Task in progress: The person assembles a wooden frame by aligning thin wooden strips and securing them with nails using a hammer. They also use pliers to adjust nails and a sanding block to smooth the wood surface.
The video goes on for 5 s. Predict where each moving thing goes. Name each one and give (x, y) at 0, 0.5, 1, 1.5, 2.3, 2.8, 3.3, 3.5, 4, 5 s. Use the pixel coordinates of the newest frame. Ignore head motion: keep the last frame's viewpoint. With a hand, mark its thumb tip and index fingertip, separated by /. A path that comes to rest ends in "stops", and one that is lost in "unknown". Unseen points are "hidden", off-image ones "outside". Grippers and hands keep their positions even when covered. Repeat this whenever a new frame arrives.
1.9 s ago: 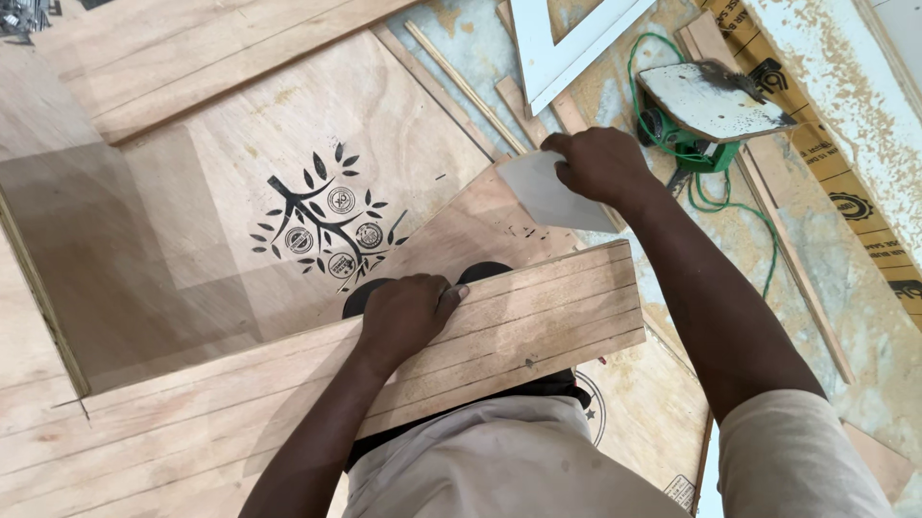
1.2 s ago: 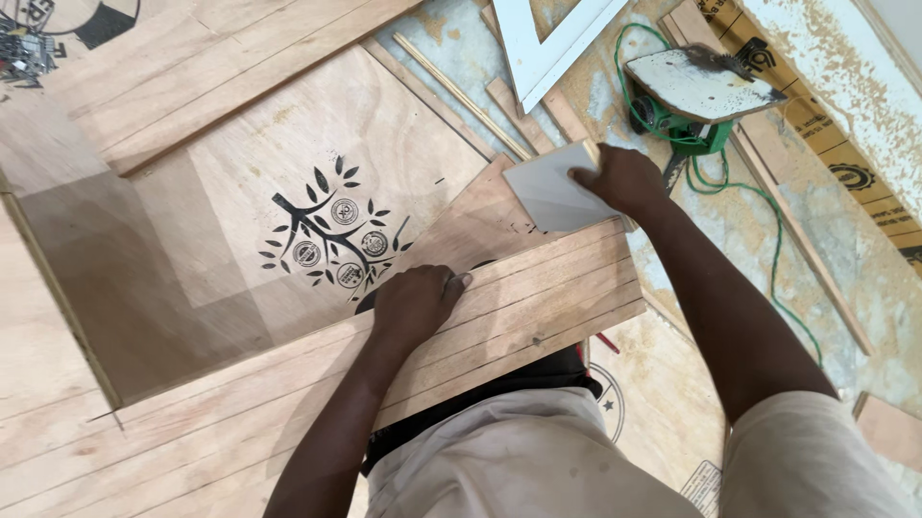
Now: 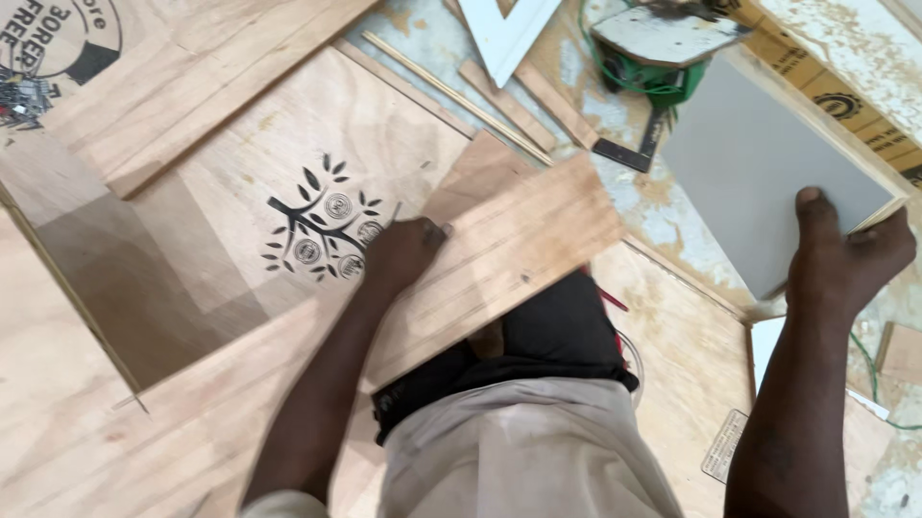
long plywood plank with pencil lines: (339, 353) (345, 310) (343, 317) (340, 342) (346, 331) (345, 326) (390, 312) (413, 310) (433, 304) (455, 289)
small grey-faced plywood panel: (771, 173) (605, 290) (594, 269) (578, 259) (586, 240) (580, 234) (586, 234) (583, 231) (590, 231) (591, 231)
left hand: (448, 229)/(432, 240) (451, 178)/(417, 201) (443, 178)/(407, 204) (457, 187)/(418, 214) (446, 190)/(408, 219) (448, 186)/(415, 202) (613, 139)/(574, 120) (608, 134)/(569, 130) (604, 140)/(578, 144) (605, 136)/(581, 124)
right hand: (798, 194)/(847, 184) (623, 267)/(648, 256) (602, 299)/(616, 279) (580, 259)/(594, 235) (572, 239)/(579, 226) (565, 239)/(574, 221) (572, 236)/(579, 221) (572, 231)/(577, 225) (582, 224)/(583, 220) (580, 223)/(590, 198)

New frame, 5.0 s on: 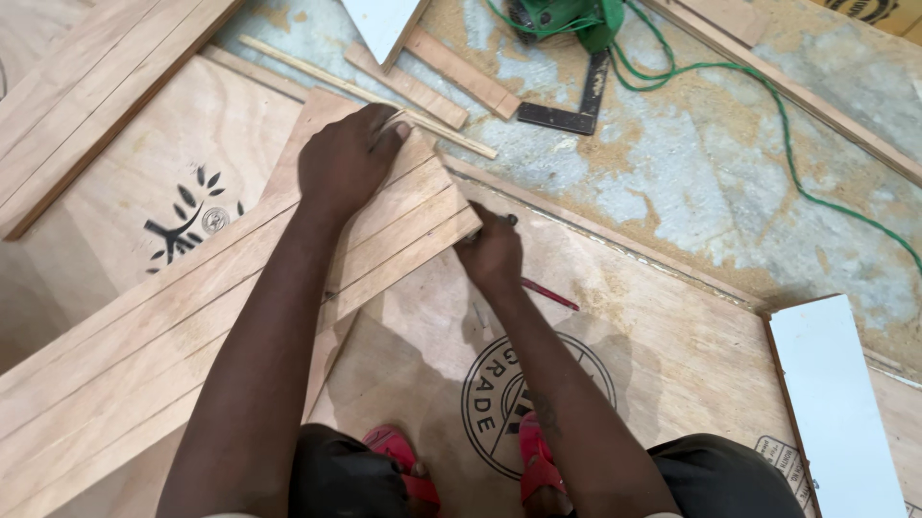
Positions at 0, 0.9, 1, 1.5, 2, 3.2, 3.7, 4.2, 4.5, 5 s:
long plywood plank with pencil lines: (209, 338) (259, 303) (259, 304) (254, 306) (246, 312) (239, 322) (228, 319) (211, 323) stops
small grey-faced plywood panel: (467, 237) (435, 196) (436, 196) (435, 194) (463, 195) (458, 193) (462, 196) (458, 198) (464, 227) (456, 228)
wooden-handled ball-peen hammer: (511, 224) (511, 224) (511, 224) (511, 224) (523, 271) (532, 167) (530, 160) (558, 347) (487, 371) (485, 356)
left hand: (407, 126)/(395, 115) (403, 134)/(392, 128) (404, 135)/(392, 128) (405, 138)/(394, 129) (407, 128)/(398, 120) (400, 130)/(392, 122) (396, 127)/(391, 119) (407, 131)/(393, 102) (420, 153)/(430, 123) (444, 194)/(431, 184)
right hand: (449, 230)/(460, 198) (448, 246)/(454, 205) (447, 244)/(455, 206) (441, 256)/(452, 212) (506, 294)/(522, 278) (509, 194)/(514, 166) (511, 188)/(515, 166) (532, 337)/(534, 310) (484, 388)/(474, 346) (482, 369)/(460, 318)

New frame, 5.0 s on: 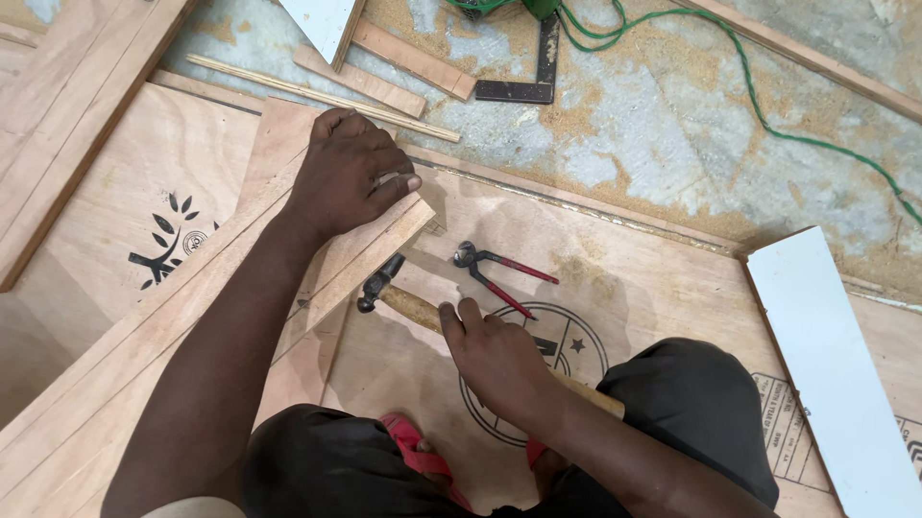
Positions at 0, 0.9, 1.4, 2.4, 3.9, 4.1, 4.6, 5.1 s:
long plywood plank with pencil lines: (202, 345) (181, 355) (188, 345) (193, 370) (191, 339) (225, 321) (242, 317) (249, 314)
small grey-faced plywood panel: (434, 216) (428, 220) (430, 215) (437, 219) (395, 172) (402, 176) (407, 180) (411, 182)
wooden-handled ball-peen hammer: (475, 338) (463, 313) (500, 349) (519, 285) (545, 278) stops
left hand: (416, 184)/(403, 175) (415, 180)/(403, 172) (413, 170)/(394, 161) (382, 144)/(341, 130) (365, 148)/(340, 137) (358, 137)/(341, 147) (367, 129)/(356, 155) (361, 125)/(355, 138)
right hand: (479, 350)/(451, 303) (455, 328)/(458, 292) (468, 311)/(474, 312) (501, 282)/(520, 253) (410, 252)/(412, 189) (416, 252)/(411, 189) (421, 257)/(414, 192) (418, 251)/(418, 196)

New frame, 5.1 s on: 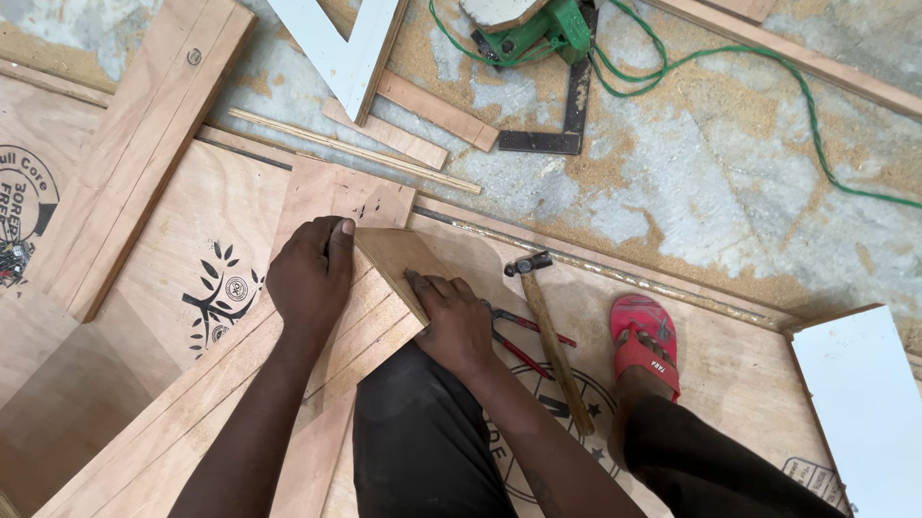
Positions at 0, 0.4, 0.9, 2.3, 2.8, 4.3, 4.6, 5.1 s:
long plywood plank with pencil lines: (238, 417) (238, 414) (250, 394) (262, 383) (259, 384) (230, 402) (233, 401) (219, 405)
left hand: (345, 220)/(344, 225) (342, 221)/(341, 226) (325, 222)/(329, 230) (348, 220)/(346, 223) stops
right hand: (412, 323)/(410, 271) (415, 327)/(413, 271) (417, 339)/(413, 274) (414, 330)/(417, 271) (411, 331)/(417, 269) (438, 322)/(431, 276) (430, 323)/(426, 272) (410, 323)/(411, 287)

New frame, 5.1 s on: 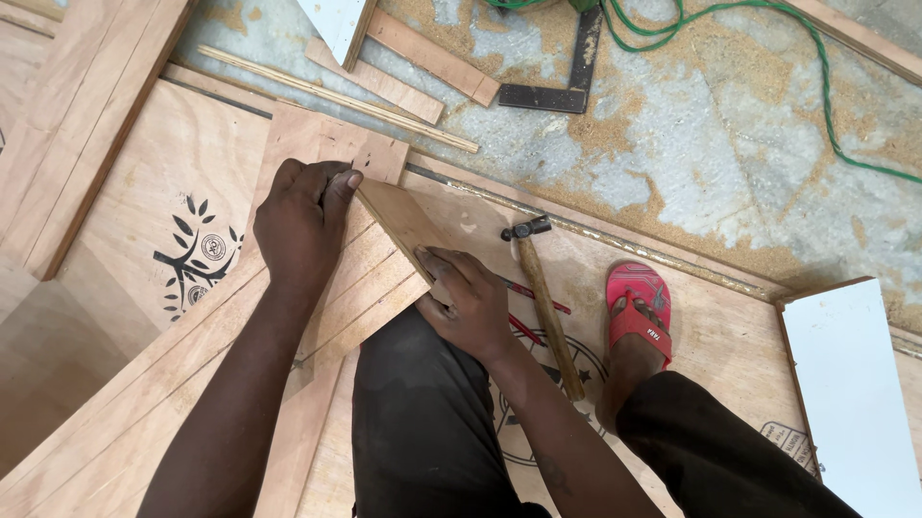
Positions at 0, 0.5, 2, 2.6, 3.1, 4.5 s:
long plywood plank with pencil lines: (216, 374) (204, 378) (210, 375) (212, 370) (210, 370) (191, 389)
wooden-handled ball-peen hammer: (547, 305) (547, 305) (544, 286) (506, 259) (469, 252) (527, 238)
left hand: (356, 173)/(345, 174) (357, 173)/(345, 170) (352, 173)/(345, 179) (331, 164)/(334, 170) (330, 165)/(327, 180) (339, 166)/(334, 174)
right hand: (419, 290)/(421, 252) (416, 288)/(422, 256) (507, 275)/(519, 245) (489, 248)/(494, 231) (461, 228)/(448, 219) (519, 260)/(530, 232)

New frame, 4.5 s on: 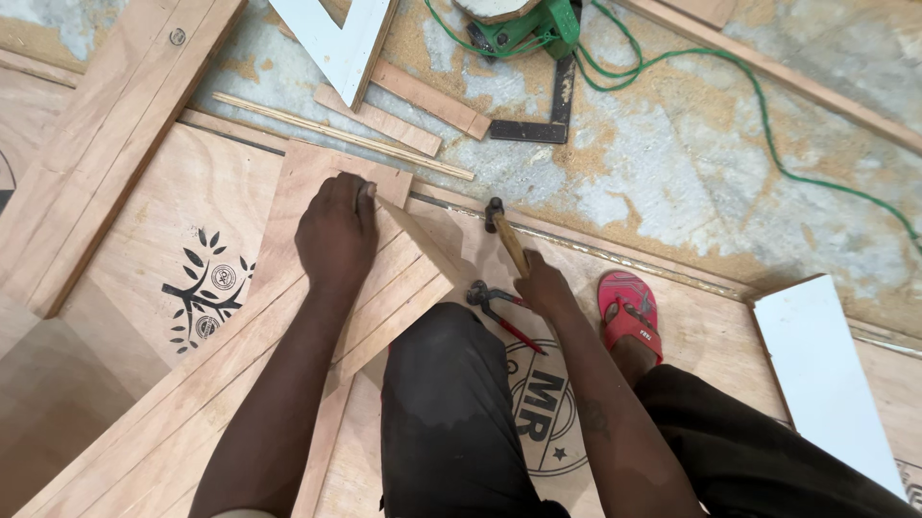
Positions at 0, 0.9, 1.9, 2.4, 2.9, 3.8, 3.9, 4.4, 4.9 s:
long plywood plank with pencil lines: (230, 388) (225, 401) (241, 390) (352, 326) (324, 321) (252, 359) (249, 362) (230, 361) (219, 363)
small grey-faced plywood panel: (428, 248) (450, 286) (471, 250) (449, 240) (445, 236) (441, 241) (440, 241) (443, 239) (434, 244)
wooden-handled ball-peen hammer: (521, 262) (435, 221) (447, 225) (466, 223) (450, 232) (440, 210) (440, 212) (434, 204) (431, 197)
left hand: (369, 186)/(363, 194) (380, 173)/(364, 169) (467, 276)/(385, 230) (453, 259)/(391, 227) unknown
right hand: (517, 279)/(526, 253) (411, 244)/(442, 216) (421, 230)/(434, 214) (425, 210)/(442, 204) (409, 212)/(419, 203) (407, 205)/(424, 191) (406, 206)/(425, 187) (407, 204)/(427, 183) (404, 198)/(425, 178)

